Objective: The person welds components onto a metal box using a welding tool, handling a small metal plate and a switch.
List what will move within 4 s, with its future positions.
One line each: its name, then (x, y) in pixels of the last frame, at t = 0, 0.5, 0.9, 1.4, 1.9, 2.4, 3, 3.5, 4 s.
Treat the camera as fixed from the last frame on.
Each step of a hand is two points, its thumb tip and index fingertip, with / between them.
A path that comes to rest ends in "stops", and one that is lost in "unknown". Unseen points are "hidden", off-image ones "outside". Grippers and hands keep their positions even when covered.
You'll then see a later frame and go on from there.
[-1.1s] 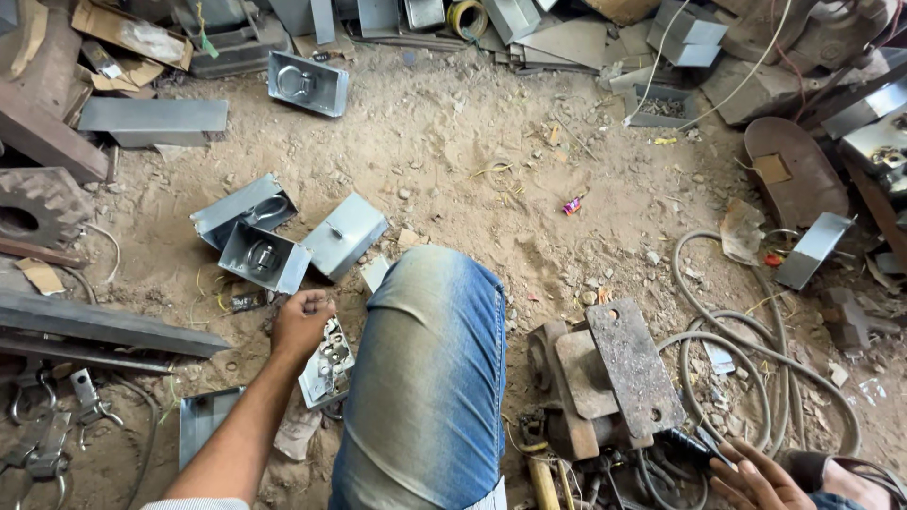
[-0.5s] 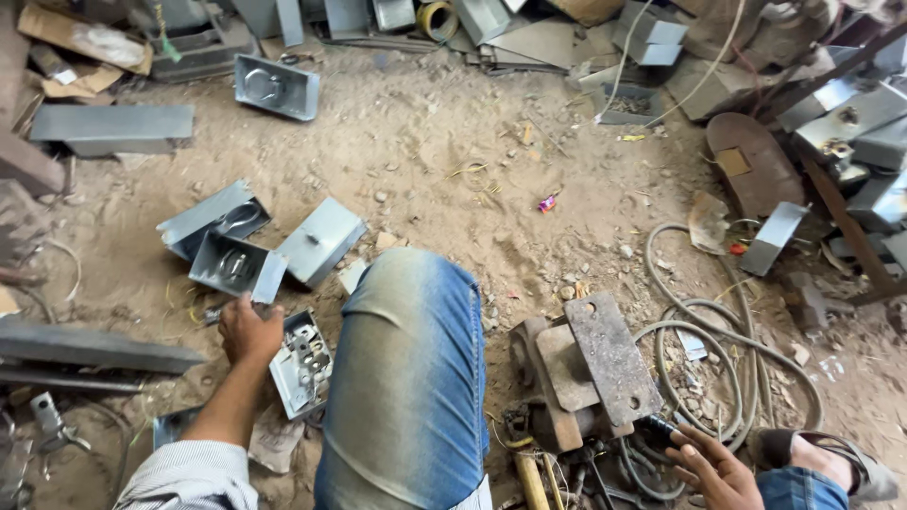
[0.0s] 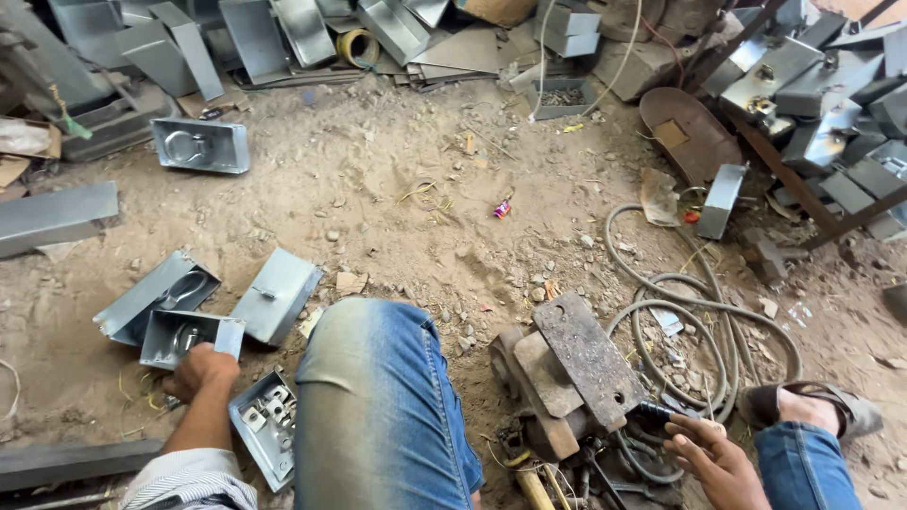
galvanized metal box with tab: (190, 340) (165, 313) (367, 192) (637, 360) (611, 360) (612, 364) (673, 374) (705, 420) (696, 412)
left hand: (223, 347)/(217, 347) (134, 283)/(138, 278) (309, 144)/(318, 155) (540, 307)/(569, 311) (529, 320)/(540, 336) (525, 315)/(543, 327) (557, 315)/(608, 328) (561, 341)/(637, 364) (576, 333)/(598, 352)
right hand: (678, 434)/(669, 414) (679, 427)/(670, 406) (683, 430)/(675, 410) (688, 435)/(690, 411) (683, 431)/(686, 406) (686, 426)/(689, 405) (751, 426)/(692, 381) (758, 460)/(750, 394) (738, 443)/(711, 409)

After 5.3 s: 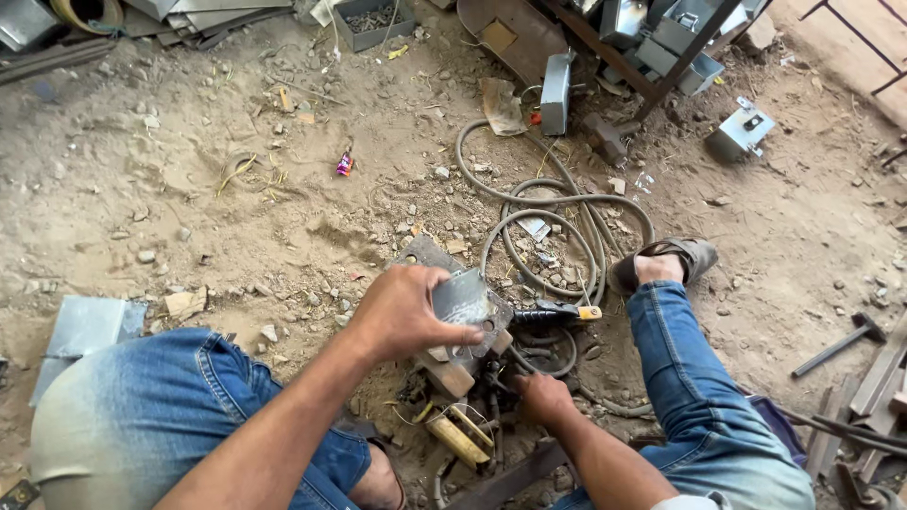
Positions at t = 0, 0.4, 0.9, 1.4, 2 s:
galvanized metal box with tab: (461, 306) (473, 317) (450, 290) (439, 298) (438, 301)
metal-handled hammer: (522, 385) (536, 401) (562, 385) (903, 361) (581, 292)
left hand: (474, 340)/(452, 308) (464, 291)/(459, 292) (445, 260)/(449, 285) (429, 252)/(429, 285) (416, 262)/(416, 290)
right hand: (526, 409)/(523, 395) (522, 408)/(518, 397) (540, 373)/(544, 371) (855, 371)/(787, 328) (590, 313)/(557, 319)

